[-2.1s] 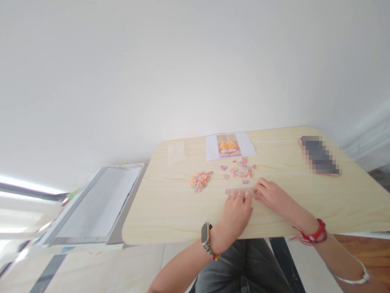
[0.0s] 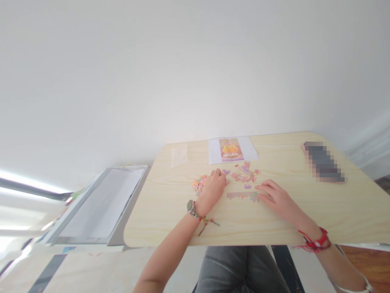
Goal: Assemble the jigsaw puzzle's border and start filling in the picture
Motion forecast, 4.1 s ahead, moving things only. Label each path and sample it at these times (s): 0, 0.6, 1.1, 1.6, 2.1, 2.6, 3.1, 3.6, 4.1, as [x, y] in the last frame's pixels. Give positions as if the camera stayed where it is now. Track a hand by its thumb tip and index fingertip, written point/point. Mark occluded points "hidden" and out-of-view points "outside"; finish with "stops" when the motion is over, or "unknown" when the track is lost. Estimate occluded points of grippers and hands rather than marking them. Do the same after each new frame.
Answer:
left hand: [224, 182]/[224, 183] [226, 192]/[226, 189] [223, 206]/[226, 198] [220, 201]/[223, 195] [222, 189]/[224, 185] [222, 187]/[225, 186] [221, 190]/[224, 189] stops
right hand: [260, 195]/[254, 190] [236, 194]/[231, 188] [236, 209]/[237, 208] [235, 191]/[234, 191] [256, 174]/[253, 177] [251, 174]/[253, 176] [250, 168]/[250, 168] [252, 164]/[252, 165] [239, 173]/[244, 178]

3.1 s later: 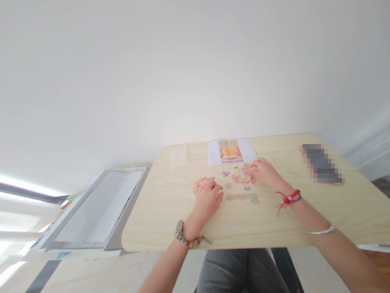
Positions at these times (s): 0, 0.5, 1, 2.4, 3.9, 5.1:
mauve puzzle edge piece: hidden hidden hidden [237, 169] [230, 204] [230, 202]
left hand: [220, 192]/[224, 191] [219, 193]/[222, 191] [220, 194]/[223, 191] [219, 196]/[221, 193] [228, 210]/[228, 207] [227, 208]/[228, 206]
right hand: [249, 170]/[249, 170] [251, 166]/[251, 167] [238, 175]/[243, 180] [237, 172]/[236, 172] [234, 210]/[233, 209] [234, 206]/[234, 206]

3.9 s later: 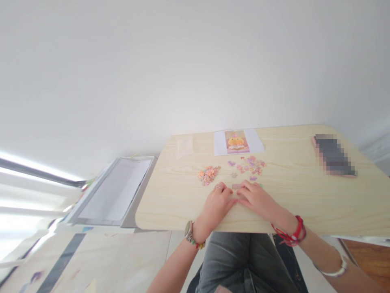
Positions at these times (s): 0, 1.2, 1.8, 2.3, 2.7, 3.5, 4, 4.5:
greenish-tan puzzle piece: [234, 175] [234, 175] [234, 175] [234, 175] [234, 175] [246, 190] [238, 193] [241, 197]
left hand: [232, 198]/[233, 195] [232, 196]/[233, 194] [232, 192]/[233, 190] [231, 193]/[234, 195] [229, 188]/[232, 184] [225, 188]/[229, 185] [228, 194]/[234, 192] [228, 198]/[234, 195]
right hand: [238, 198]/[238, 197] [239, 194]/[239, 194] [239, 190]/[239, 191] [239, 190]/[239, 195] [260, 175]/[255, 177] [247, 190]/[249, 190] [238, 194]/[240, 197] [244, 201]/[243, 201]

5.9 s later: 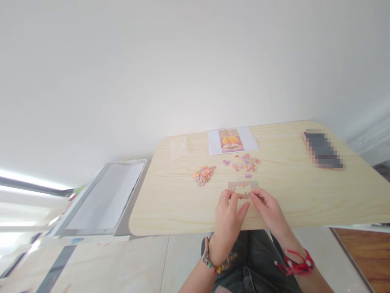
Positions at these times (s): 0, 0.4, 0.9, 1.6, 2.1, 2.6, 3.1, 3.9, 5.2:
greenish-tan puzzle piece: [247, 195] [248, 200] [255, 199] [257, 192] stops
left hand: [244, 202]/[241, 198] [244, 201]/[245, 204] [250, 201]/[252, 205] [252, 202]/[256, 194] [252, 203]/[256, 194] [251, 204]/[256, 192] [251, 204]/[255, 191] [224, 188]/[225, 181] [220, 191]/[223, 184]
right hand: [251, 195]/[248, 197] [251, 195]/[251, 200] [260, 204]/[255, 198] [260, 194]/[254, 191] [262, 197]/[254, 193] [262, 196]/[254, 193] [265, 188]/[258, 185] [257, 168]/[256, 170] [248, 160]/[247, 163]

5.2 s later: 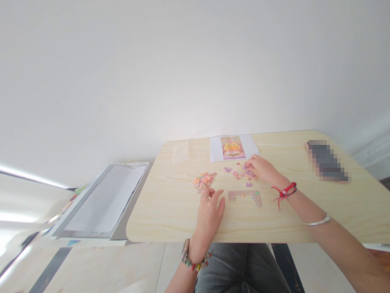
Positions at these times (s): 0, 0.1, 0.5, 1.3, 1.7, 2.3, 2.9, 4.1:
pink puzzle edge piece: hidden hidden hidden [247, 163] [250, 161] [255, 159] [235, 201] [232, 204]
left hand: [220, 199]/[223, 192] [220, 199]/[223, 192] [220, 199]/[223, 192] [217, 201]/[220, 194] [216, 201]/[218, 196] [218, 202]/[220, 196] [224, 210]/[230, 202] [225, 208]/[230, 200]

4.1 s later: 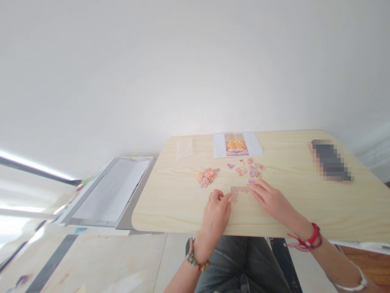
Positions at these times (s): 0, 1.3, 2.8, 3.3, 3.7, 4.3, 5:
left hand: [227, 203]/[232, 195] [218, 196]/[223, 191] [219, 198]/[223, 193] [218, 199]/[223, 195] [217, 200]/[222, 196] [215, 200]/[220, 197] [219, 195]/[225, 191]
right hand: [254, 193]/[246, 189] [265, 171]/[260, 172] [260, 175]/[259, 175] [265, 172]/[262, 172] [263, 172]/[259, 171] [260, 167]/[259, 171] [271, 165]/[267, 165]

